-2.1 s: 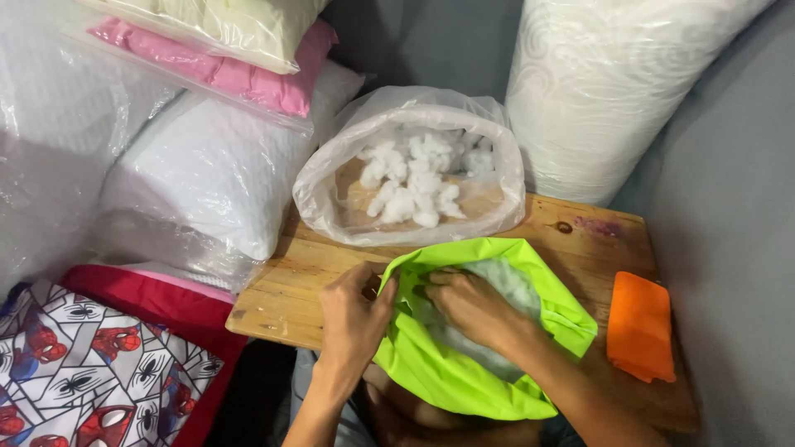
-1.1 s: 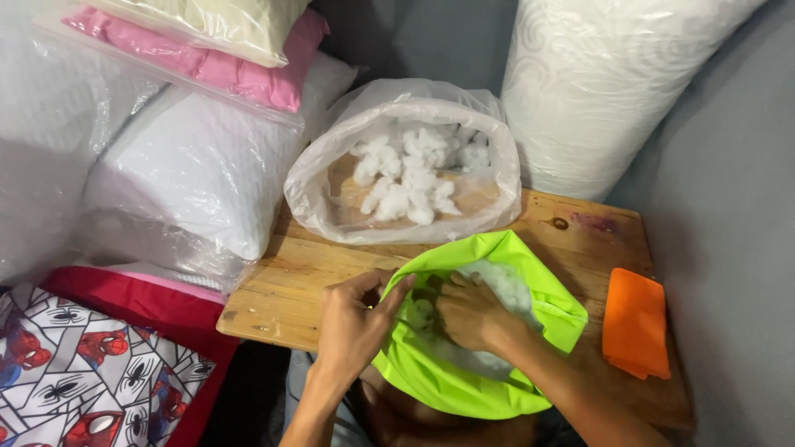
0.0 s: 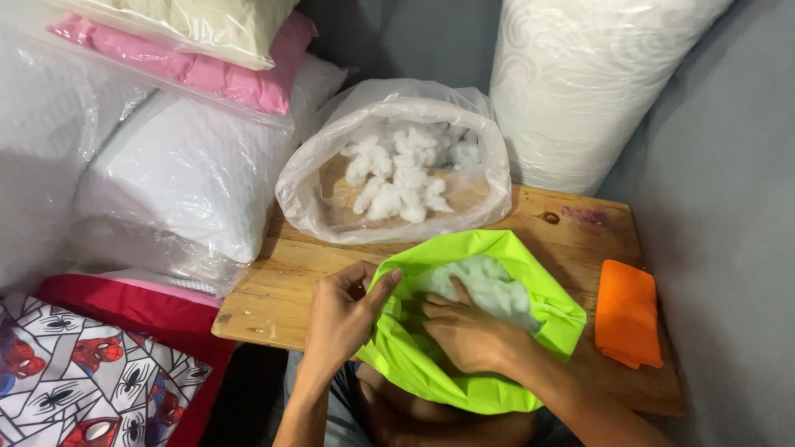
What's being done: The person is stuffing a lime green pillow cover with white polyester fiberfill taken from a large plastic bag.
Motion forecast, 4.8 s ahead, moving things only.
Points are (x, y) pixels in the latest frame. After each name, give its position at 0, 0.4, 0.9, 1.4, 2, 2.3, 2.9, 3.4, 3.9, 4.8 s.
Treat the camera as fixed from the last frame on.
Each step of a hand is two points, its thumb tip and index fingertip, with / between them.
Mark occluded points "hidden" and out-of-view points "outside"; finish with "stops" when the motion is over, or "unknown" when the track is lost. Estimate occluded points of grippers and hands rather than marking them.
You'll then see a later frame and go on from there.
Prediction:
handful of white fiberfill: hidden hidden (370, 198) (379, 203) (387, 157) (399, 163) (502, 307) (564, 305) stops
left hand: (396, 272)/(384, 301) (389, 269)/(386, 276) (309, 290)/(331, 270) (305, 282)/(327, 290) (343, 213)/(317, 193) (366, 177)/(367, 147) (477, 283)/(477, 279) (463, 261)/(466, 245) (435, 287)/(440, 268) (431, 276)/(433, 276)
right hand: (456, 333)/(438, 339) (454, 329)/(414, 315) (390, 207)/(371, 192) (377, 202)/(355, 200) (373, 167)/(362, 137) (398, 175)/(397, 106) (479, 329)/(492, 274) (520, 313)/(538, 295) (526, 314)/(554, 273) (529, 315)/(548, 279)

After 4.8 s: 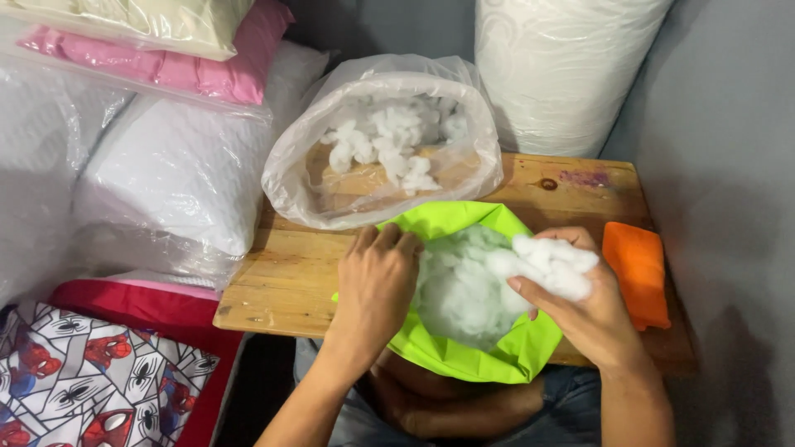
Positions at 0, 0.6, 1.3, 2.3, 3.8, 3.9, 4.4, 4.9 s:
handful of white fiberfill: (547, 266) (510, 268) (498, 256) (508, 265) (566, 262) (558, 260) (512, 265) (559, 280)
left hand: (413, 251)/(414, 251) (463, 263)/(465, 253) (418, 243)/(444, 232) (451, 247)/(456, 279) (425, 289)/(417, 301) (407, 296)/(416, 298) (479, 254)/(481, 240) (430, 266)/(443, 267)
right hand: (514, 282)/(533, 245) (480, 295)/(499, 251) (492, 276)/(516, 253) (483, 262)/(487, 256) (536, 250)/(553, 235) (525, 249)/(538, 240) (473, 272)/(482, 242) (511, 271)/(522, 249)

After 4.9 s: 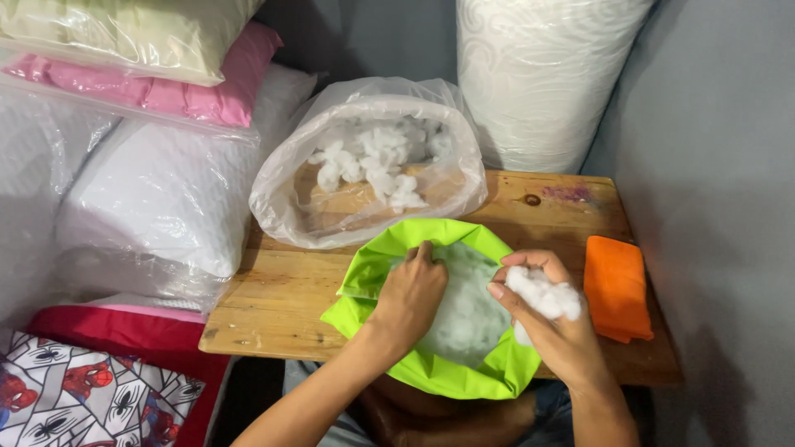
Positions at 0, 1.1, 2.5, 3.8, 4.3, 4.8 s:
handful of white fiberfill: (542, 297) (479, 271) (562, 295) (514, 298) (544, 307) (526, 286)
left hand: (418, 283)/(431, 284) (452, 254)/(454, 246) (441, 285)/(459, 286) (446, 267)/(442, 260) (391, 240)/(384, 233) (445, 325)/(434, 266)
right hand: (496, 288)/(506, 266) (462, 297)/(473, 250) (531, 290)/(561, 280) (474, 306)/(484, 279) (517, 286)/(519, 281) (495, 280)/(524, 277)

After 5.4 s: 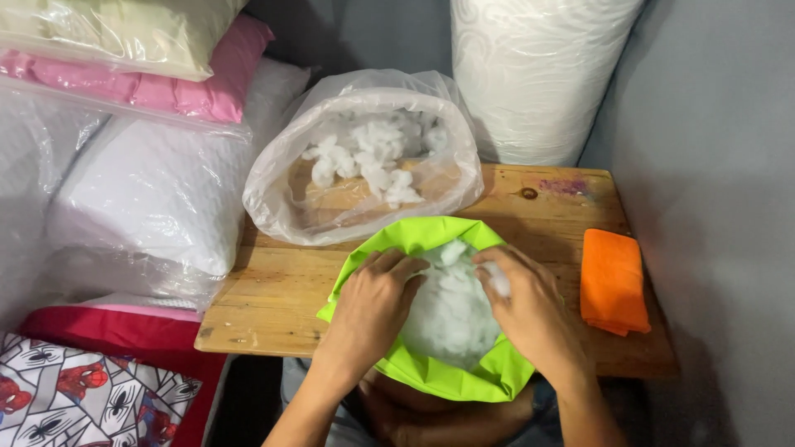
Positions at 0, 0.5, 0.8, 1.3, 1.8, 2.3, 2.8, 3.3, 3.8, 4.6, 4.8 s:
handful of white fiberfill: (493, 278) (517, 293) (489, 281) (525, 286) (479, 277) (457, 277) (456, 273) (458, 280) (529, 260) (426, 270) (440, 275)
left hand: (420, 280)/(422, 268) (452, 278)/(460, 251) (464, 279)/(471, 261) (410, 306)/(428, 285) (466, 293)/(469, 274) (481, 321)/(472, 250) (448, 268)/(456, 246) (444, 275)/(449, 261) (373, 245)/(392, 233) (419, 268)/(427, 241) (439, 272)/(452, 248)
right hand: (479, 275)/(473, 265) (494, 291)/(497, 262) (464, 283)/(481, 264) (529, 297)/(523, 246) (479, 282)/(488, 255) (467, 283)/(474, 275) (477, 287)/(475, 273) (482, 290)/(485, 280) (529, 274)/(537, 260) (486, 274)/(480, 258) (447, 288)/(438, 264)

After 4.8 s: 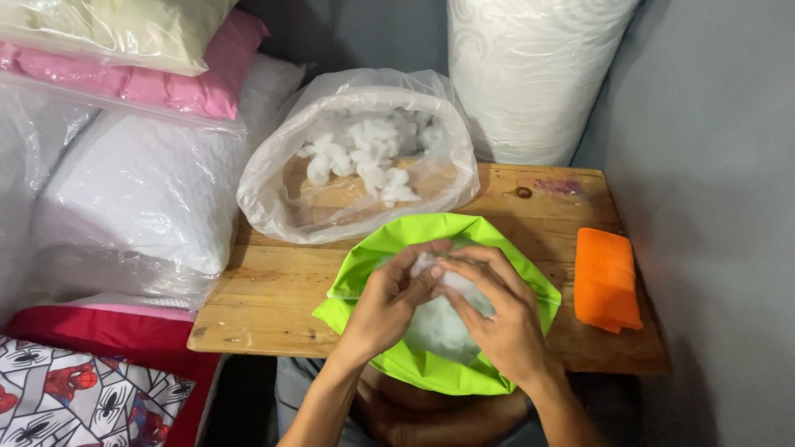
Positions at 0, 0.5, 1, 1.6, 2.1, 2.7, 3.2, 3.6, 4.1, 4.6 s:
lime green pillow cover: (435, 307) (435, 307) (435, 307) (434, 291) (431, 288) (425, 292) (440, 302) (425, 281) (431, 284) (440, 288)
handful of white fiberfill: (440, 273) (542, 284) (506, 282) hidden hidden hidden hidden hidden hidden hidden
left hand: (439, 270)/(451, 247) (451, 319)/(477, 291) (488, 341)/(485, 342) (421, 337)/(411, 316) (384, 358)/(401, 348) (377, 372)/(404, 360) (383, 285)/(365, 264) (335, 238)/(341, 234) (356, 235)/(361, 230) (361, 244)/(372, 245)
right hand: (447, 286)/(439, 262) (525, 294)/(538, 287) (514, 295)/(521, 299) (520, 320)/(505, 313) (481, 326)/(486, 340) (438, 319)/(428, 315) (386, 326)/(393, 282) (383, 293)/(387, 293) (416, 306)/(426, 241) (406, 303)/(388, 285)

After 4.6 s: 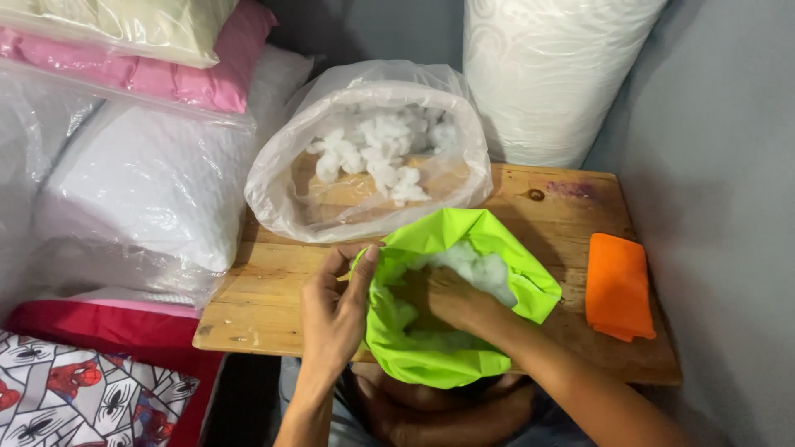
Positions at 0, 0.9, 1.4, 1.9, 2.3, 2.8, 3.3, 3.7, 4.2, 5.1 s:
left hand: (372, 251)/(382, 252) (342, 248)/(355, 244) (357, 262)/(352, 248) (357, 277)/(352, 271) (346, 252)/(343, 249) (385, 283)/(360, 242) (492, 321)/(538, 301) (504, 320)/(530, 311) (495, 309)/(507, 305) (514, 298)/(523, 271)
right hand: (412, 306)/(394, 287) (447, 296)/(433, 296) (435, 326)/(416, 270) (385, 297)/(365, 277) (386, 305)/(361, 276) (512, 327)/(522, 289) (563, 317)/(560, 261) (553, 331)/(550, 267) (559, 331)/(568, 263) (556, 327)/(565, 263)

